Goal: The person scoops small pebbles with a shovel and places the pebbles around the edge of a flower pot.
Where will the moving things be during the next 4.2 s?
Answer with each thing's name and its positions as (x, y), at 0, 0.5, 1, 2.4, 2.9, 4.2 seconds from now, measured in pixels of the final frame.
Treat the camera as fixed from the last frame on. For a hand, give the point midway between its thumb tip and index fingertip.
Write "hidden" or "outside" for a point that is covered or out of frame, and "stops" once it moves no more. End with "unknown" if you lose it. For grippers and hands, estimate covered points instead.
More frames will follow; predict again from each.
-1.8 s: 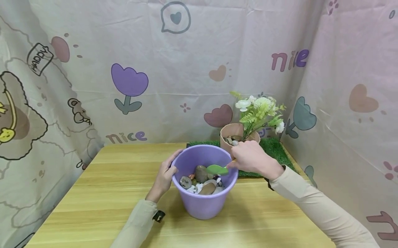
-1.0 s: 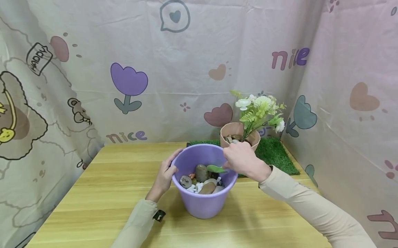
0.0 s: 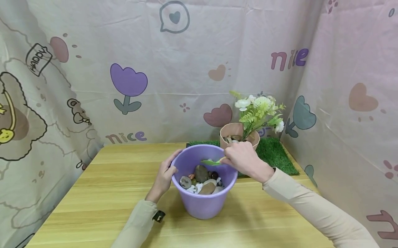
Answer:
green shovel with orange handle: (215, 163) (214, 159) (212, 156) (211, 155) (221, 146) (244, 137)
small orange-brown pebble: hidden (199, 158) (193, 155) (191, 154) (201, 143) hidden
small round beige pebble: (210, 161) (204, 157) (199, 154) (198, 154) (208, 144) (236, 134)
right hand: (223, 163) (222, 159) (219, 156) (219, 153) (230, 146) (251, 139)

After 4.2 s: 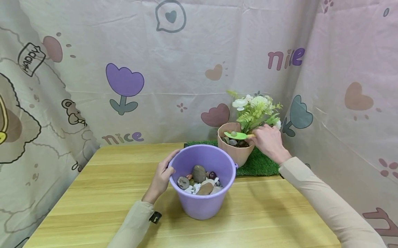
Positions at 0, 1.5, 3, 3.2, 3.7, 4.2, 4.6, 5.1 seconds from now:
green shovel with orange handle: (241, 136) (240, 135) (217, 147) (216, 149) (217, 164) (220, 171) stops
right hand: (249, 139) (248, 139) (225, 149) (228, 154) (226, 163) (225, 167) (224, 167) (219, 169)

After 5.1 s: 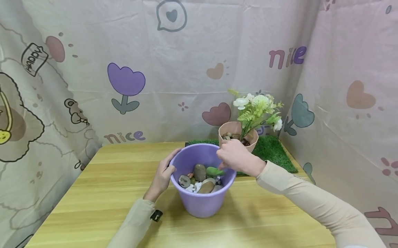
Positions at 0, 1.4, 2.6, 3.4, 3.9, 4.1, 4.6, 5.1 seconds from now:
green shovel with orange handle: (219, 172) (213, 158) (211, 156) (211, 155) (211, 155) (211, 155) (211, 155) (220, 152)
glossy dark brown pebble: hidden (202, 157) (198, 153) (197, 151) (197, 151) (198, 151) (199, 152) (207, 149)
small flat tan pebble: hidden (194, 158) (191, 154) (190, 152) (190, 152) (189, 152) (190, 151) (199, 149)
right hand: (219, 168) (218, 158) (217, 156) (218, 155) (217, 155) (217, 155) (218, 155) (227, 152)

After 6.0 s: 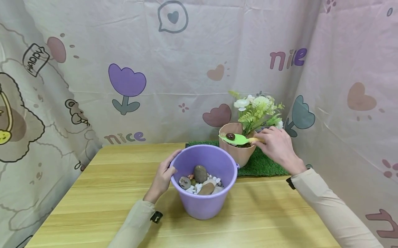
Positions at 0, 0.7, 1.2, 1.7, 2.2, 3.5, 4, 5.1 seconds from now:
green shovel with orange handle: (243, 140) (256, 141) (259, 143) (258, 142) (248, 142) (213, 162) (207, 170) (204, 180)
glossy dark brown pebble: (231, 136) (246, 137) hidden hidden hidden hidden hidden hidden
small flat tan pebble: (223, 135) (238, 134) hidden hidden hidden hidden hidden hidden
right hand: (250, 142) (264, 145) (267, 145) (264, 145) (254, 146) (220, 163) (214, 171) (210, 178)

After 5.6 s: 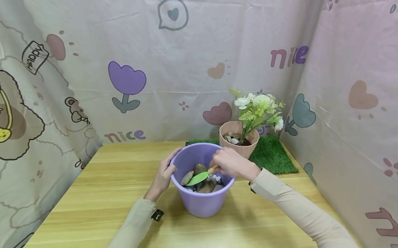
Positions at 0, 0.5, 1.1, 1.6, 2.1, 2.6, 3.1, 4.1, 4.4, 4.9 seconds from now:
green shovel with orange handle: (203, 176) (203, 174) (202, 173) (204, 166) (207, 157) (208, 154) (208, 153) (239, 140) (249, 137) (249, 139)
large flat gray pebble: (187, 178) (186, 176) (186, 175) (187, 166) (191, 156) (193, 154) (194, 152) (224, 136) (237, 134) (238, 138)
right hand: (210, 174) (209, 174) (206, 173) (210, 164) (214, 155) (215, 151) (217, 151) (248, 140) (258, 138) (257, 138)

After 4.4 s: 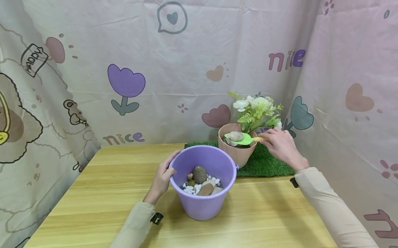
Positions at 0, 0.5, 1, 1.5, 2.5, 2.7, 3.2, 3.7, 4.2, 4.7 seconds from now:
green shovel with orange handle: (248, 139) (248, 141) (246, 143) (246, 141) (243, 136) (239, 136) (223, 136) (211, 160) (207, 175) (203, 182)
right hand: (257, 140) (256, 140) (253, 143) (254, 138) (252, 136) (249, 137) (235, 142) (221, 163) (215, 174) (209, 179)

